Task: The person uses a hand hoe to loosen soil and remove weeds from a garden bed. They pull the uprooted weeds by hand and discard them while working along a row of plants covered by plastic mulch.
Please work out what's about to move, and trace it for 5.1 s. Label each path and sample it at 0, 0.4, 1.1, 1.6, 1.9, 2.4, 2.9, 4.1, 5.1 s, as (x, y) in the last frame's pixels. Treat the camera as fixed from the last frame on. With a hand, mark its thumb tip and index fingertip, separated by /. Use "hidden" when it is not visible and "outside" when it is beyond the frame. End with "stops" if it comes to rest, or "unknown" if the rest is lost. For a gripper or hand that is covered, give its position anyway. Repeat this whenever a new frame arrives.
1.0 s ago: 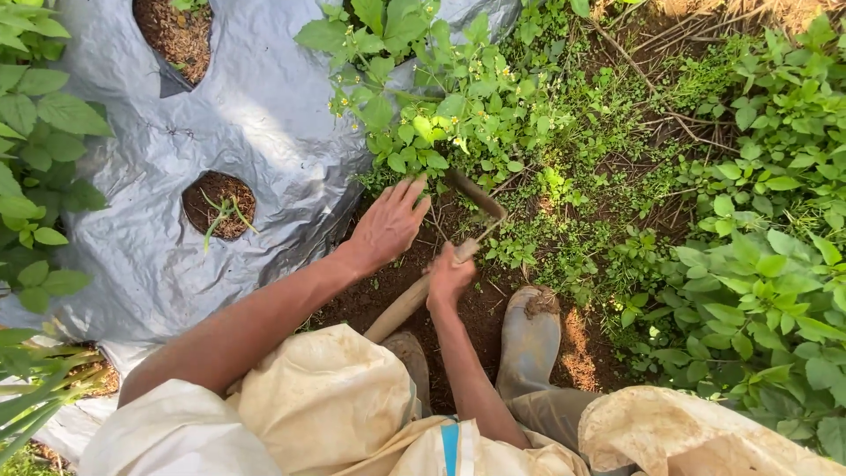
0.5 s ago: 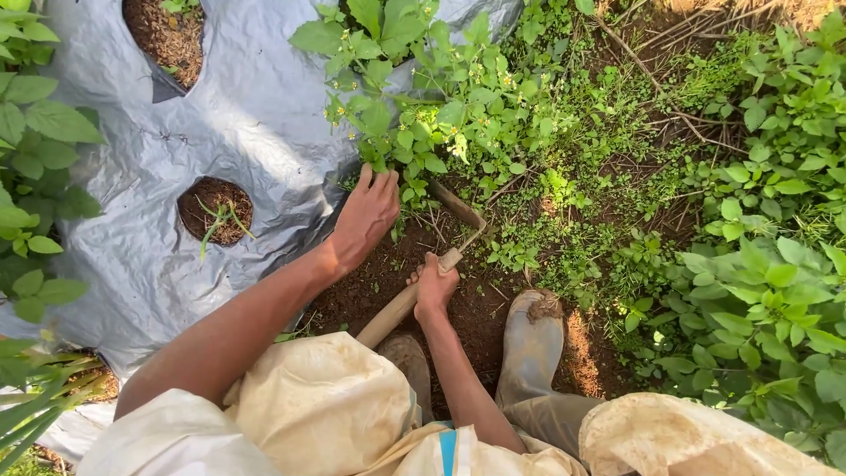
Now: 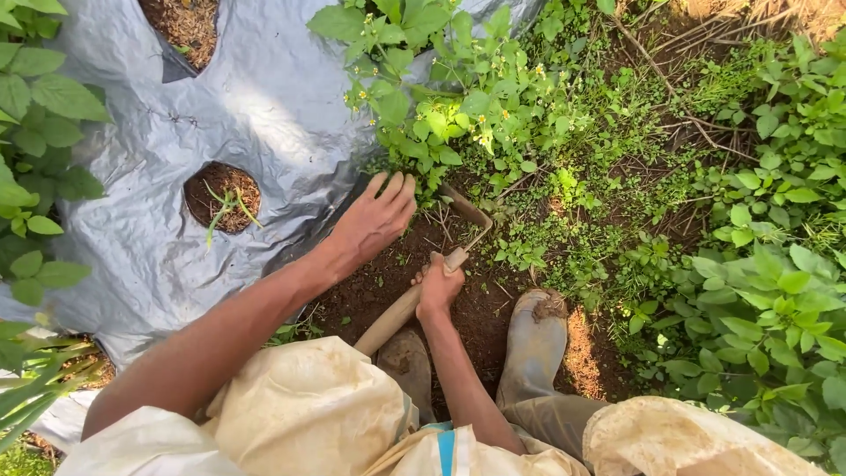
hand hoe with wooden handle: (453, 260) (435, 269) (456, 241) (446, 240) (455, 233) (456, 235) (469, 230) (465, 230) (457, 237)
small clump of green weeds: (400, 181) (402, 179) (403, 207) (411, 217) (414, 215) (410, 217) (412, 219) (408, 222) (418, 239)
left hand: (409, 203)/(405, 197) (408, 231)/(434, 205) (395, 239)/(392, 231) (391, 217)/(391, 207) (388, 220)/(388, 217) (385, 220)/(399, 204) (388, 233)/(405, 221) (389, 182)/(382, 184) (413, 256)/(407, 248)
right hand: (435, 254)/(432, 260) (417, 266)/(413, 271) (436, 237)/(433, 242) (428, 242)/(427, 249) (437, 234)/(435, 239) (440, 240)/(441, 245) (451, 235)/(449, 239) (447, 232)/(445, 234) (438, 241)/(439, 249)

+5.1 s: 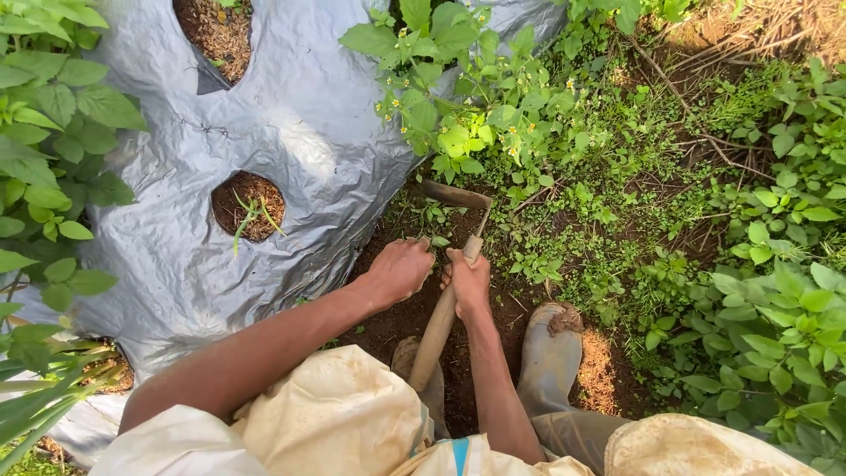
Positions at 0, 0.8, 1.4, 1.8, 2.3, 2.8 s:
hand hoe with wooden handle: (471, 249) (490, 245) (502, 240) (520, 238) stops
left hand: (426, 266)/(420, 258) (408, 229)/(422, 231) (404, 264)/(419, 265) (429, 245)/(443, 235) (430, 218)/(434, 209) (411, 215)/(424, 219)
right hand: (452, 252)/(452, 260) (476, 255)/(478, 257) (485, 243)/(482, 247) (500, 238)/(495, 243) stops

